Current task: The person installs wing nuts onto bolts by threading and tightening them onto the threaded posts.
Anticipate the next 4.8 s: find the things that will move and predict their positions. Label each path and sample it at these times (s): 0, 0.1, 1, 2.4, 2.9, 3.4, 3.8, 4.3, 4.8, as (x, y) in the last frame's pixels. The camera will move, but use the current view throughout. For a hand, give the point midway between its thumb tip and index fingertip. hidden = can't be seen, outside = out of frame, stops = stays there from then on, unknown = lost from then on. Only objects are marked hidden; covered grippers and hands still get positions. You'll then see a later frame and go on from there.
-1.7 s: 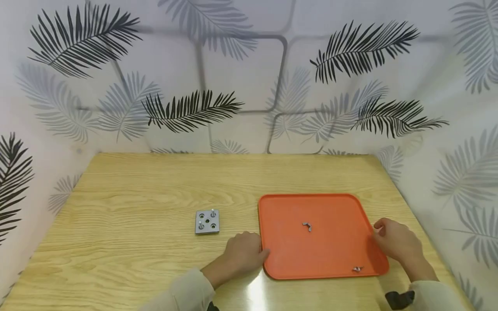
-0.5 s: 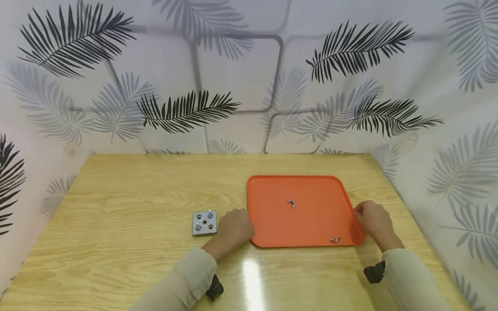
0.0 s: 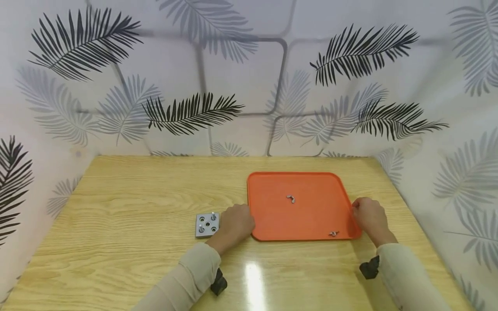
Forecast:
square metal plate with bolts: (207, 225) (207, 225) (207, 225) (218, 215) (217, 215) (218, 215) (217, 215) stops
metal wing nut: (291, 199) (291, 199) (290, 198) (282, 196) (247, 207) (227, 215) (217, 212) hidden hidden
left hand: (250, 216) (249, 212) (207, 221) (217, 213) stops
right hand: (347, 205) (347, 204) (293, 196) (283, 195) (251, 206) (232, 208) (223, 207) (215, 210) (214, 209)

